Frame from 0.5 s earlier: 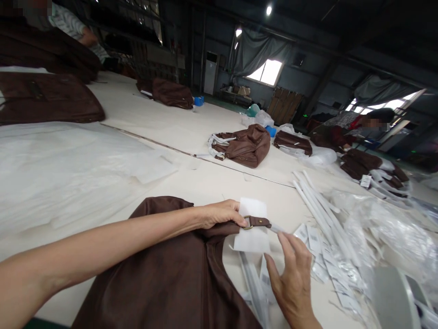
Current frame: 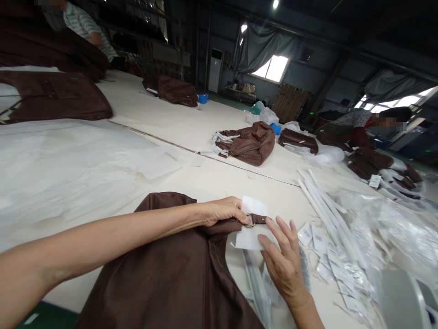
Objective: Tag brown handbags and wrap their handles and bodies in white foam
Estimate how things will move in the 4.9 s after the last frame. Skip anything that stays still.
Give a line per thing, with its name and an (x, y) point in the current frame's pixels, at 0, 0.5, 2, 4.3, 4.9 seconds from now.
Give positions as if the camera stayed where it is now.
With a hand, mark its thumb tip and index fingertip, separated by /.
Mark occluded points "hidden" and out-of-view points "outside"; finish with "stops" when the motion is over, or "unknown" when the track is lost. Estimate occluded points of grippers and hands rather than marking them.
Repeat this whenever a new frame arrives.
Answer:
brown handbag: (174, 279) (189, 258) (183, 257) (242, 251) (195, 250)
small white foam sheet: (252, 225) (258, 224) (260, 232) (263, 221) (262, 224)
left hand: (253, 226)/(254, 225) (258, 232)/(256, 232) (253, 228)/(256, 226) (265, 223)/(254, 227) (263, 227)/(255, 229)
right hand: (269, 247)/(258, 240) (263, 228)/(262, 233) (271, 238)/(263, 230) outside (296, 246)/(292, 256)

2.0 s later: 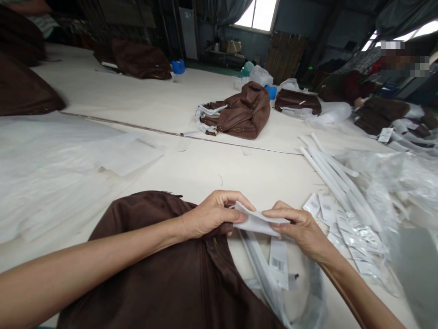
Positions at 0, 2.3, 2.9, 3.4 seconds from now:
brown handbag: (161, 274) (241, 242) (181, 256) (172, 250)
small white foam sheet: (259, 221) (261, 204) (261, 209) (260, 209)
left hand: (249, 220)/(253, 214) (264, 208)/(253, 212) (262, 213)/(254, 215) (260, 213)/(254, 217)
right hand: (272, 225)/(263, 216) outside (305, 237)/(300, 248) (260, 215)/(260, 229)

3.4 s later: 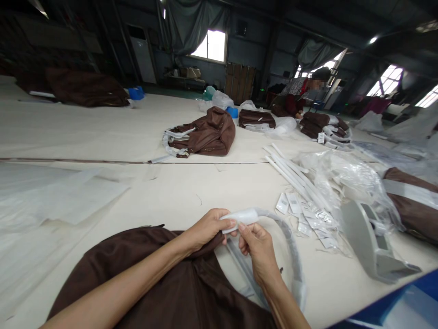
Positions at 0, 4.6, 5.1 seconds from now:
brown handbag: (157, 288) (190, 203) (190, 203)
right hand: (240, 224)/(243, 238) outside unknown

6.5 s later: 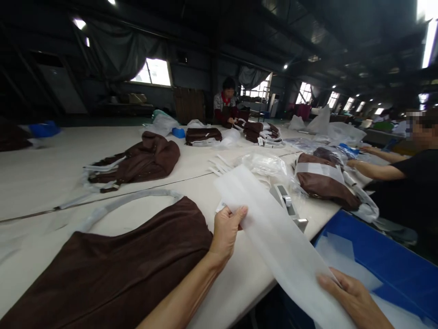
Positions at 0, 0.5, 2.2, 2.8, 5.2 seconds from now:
brown handbag: (113, 274) (113, 274) hidden hidden (59, 287)
wide white foam sheet: (281, 242) (340, 221) hidden hidden hidden
left hand: (248, 207)/(245, 209) (245, 212)/(251, 228) unknown
right hand: (318, 273)/(310, 283) (383, 266)/(377, 263) outside outside unknown

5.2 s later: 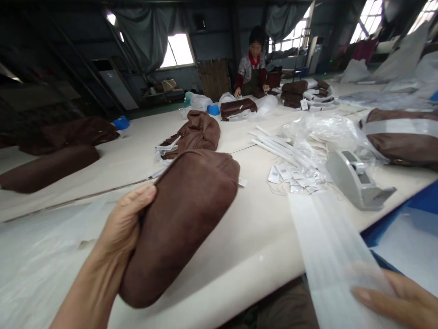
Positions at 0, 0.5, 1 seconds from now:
brown handbag: (181, 219) (166, 212) (152, 204)
long white foam strip: hidden (256, 251) (270, 221)

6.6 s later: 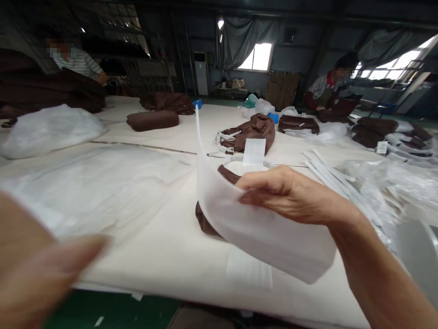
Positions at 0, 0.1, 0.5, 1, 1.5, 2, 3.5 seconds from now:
wide white foam sheet: (264, 228) (266, 255) (258, 246) (254, 228) (260, 221) (251, 227) (307, 233)
right hand: (247, 202)/(240, 211) (250, 231)/(244, 242) (289, 237)/(291, 242) (273, 233)/(264, 225) (249, 229)/(242, 216) (286, 222)/(278, 199) (317, 182)/(312, 184)

